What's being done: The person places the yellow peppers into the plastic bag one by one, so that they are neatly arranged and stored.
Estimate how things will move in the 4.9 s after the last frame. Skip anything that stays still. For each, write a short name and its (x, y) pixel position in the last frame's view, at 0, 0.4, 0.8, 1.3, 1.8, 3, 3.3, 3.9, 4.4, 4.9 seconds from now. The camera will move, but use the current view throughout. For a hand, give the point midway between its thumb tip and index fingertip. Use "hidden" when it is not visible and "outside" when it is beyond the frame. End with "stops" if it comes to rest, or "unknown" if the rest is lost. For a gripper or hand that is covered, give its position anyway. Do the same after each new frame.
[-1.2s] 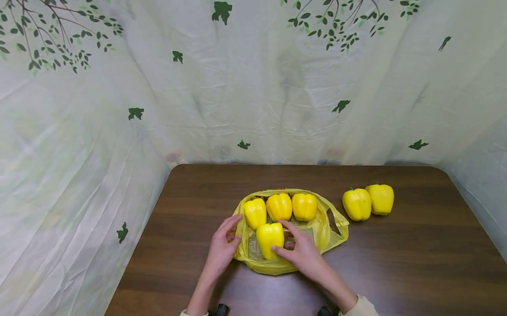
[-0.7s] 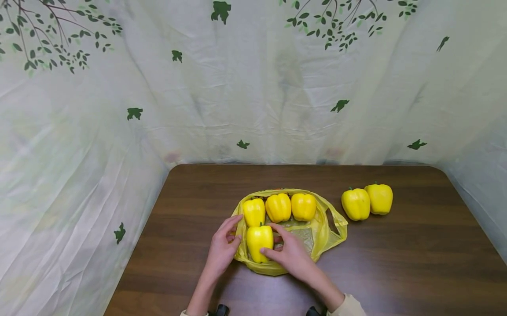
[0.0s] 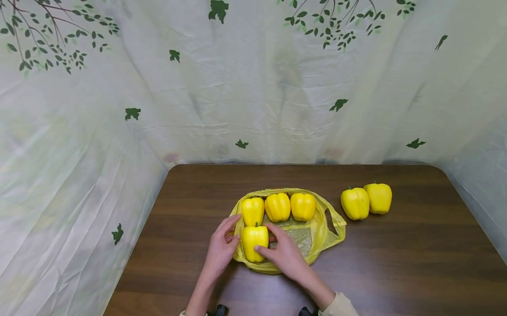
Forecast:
right hand: (251, 235) (251, 233) (249, 234) (249, 233) (253, 232) (281, 228) (290, 226) (309, 224) (321, 225) (337, 223)

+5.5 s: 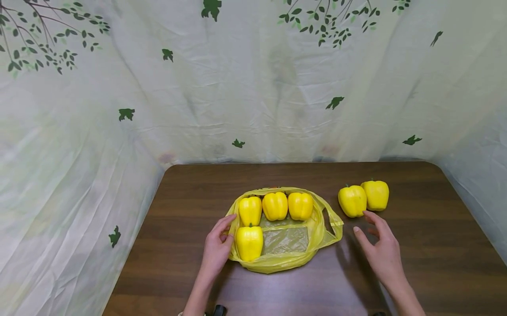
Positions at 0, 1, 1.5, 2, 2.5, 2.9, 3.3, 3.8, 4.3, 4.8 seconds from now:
right hand: (351, 219) (373, 212) (376, 204) (380, 195) (378, 190) (374, 188) (373, 188) (373, 189) (375, 191) (380, 193)

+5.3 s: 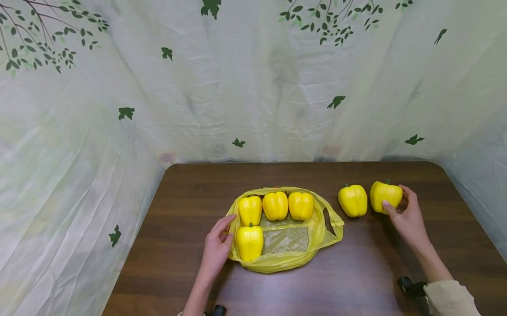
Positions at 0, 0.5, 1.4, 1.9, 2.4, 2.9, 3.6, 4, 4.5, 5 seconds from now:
yellow bell pepper: (386, 197) (391, 198) (383, 202) (377, 202) (369, 205) (360, 209) (344, 213) (336, 216) (325, 223) (317, 227)
right hand: (386, 194) (392, 195) (384, 198) (380, 199) (372, 200) (364, 203) (346, 208) (337, 211) (326, 216) (317, 219)

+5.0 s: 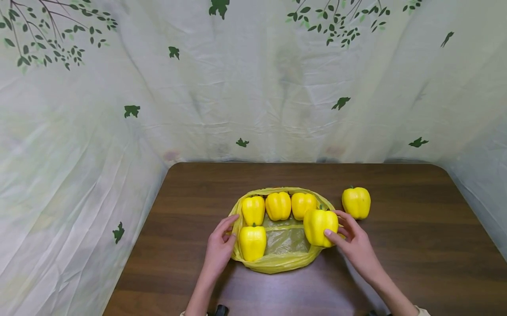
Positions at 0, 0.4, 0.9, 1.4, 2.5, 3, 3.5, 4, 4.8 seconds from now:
yellow bell pepper: (321, 227) (314, 229) (304, 231) (296, 234) (282, 237) stops
right hand: (320, 220) (312, 222) (303, 225) (295, 229) (279, 231) (276, 231) (276, 229) (278, 228) (286, 228)

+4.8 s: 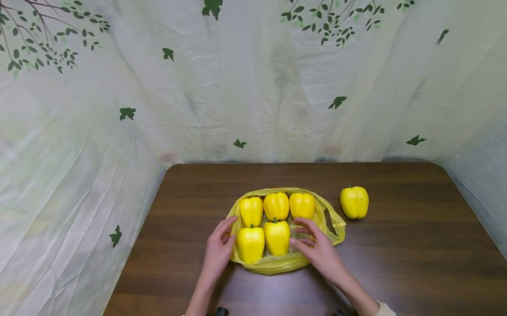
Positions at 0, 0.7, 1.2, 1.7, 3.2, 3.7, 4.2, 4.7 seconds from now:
right hand: (284, 229) (301, 229) (312, 227) (322, 224) (354, 205) (355, 201) (358, 196) (357, 193)

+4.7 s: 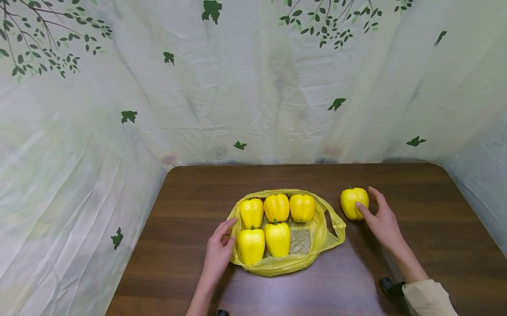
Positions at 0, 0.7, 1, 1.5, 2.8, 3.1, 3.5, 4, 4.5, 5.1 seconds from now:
yellow bell pepper: (355, 204) (354, 203) (353, 203) (352, 203) (357, 204) (356, 205) (353, 208) (345, 213) (338, 219) (328, 225)
right hand: (357, 194) (353, 195) (352, 196) (350, 196) (357, 198) (357, 199) (354, 199) (344, 204) (337, 210) (325, 214)

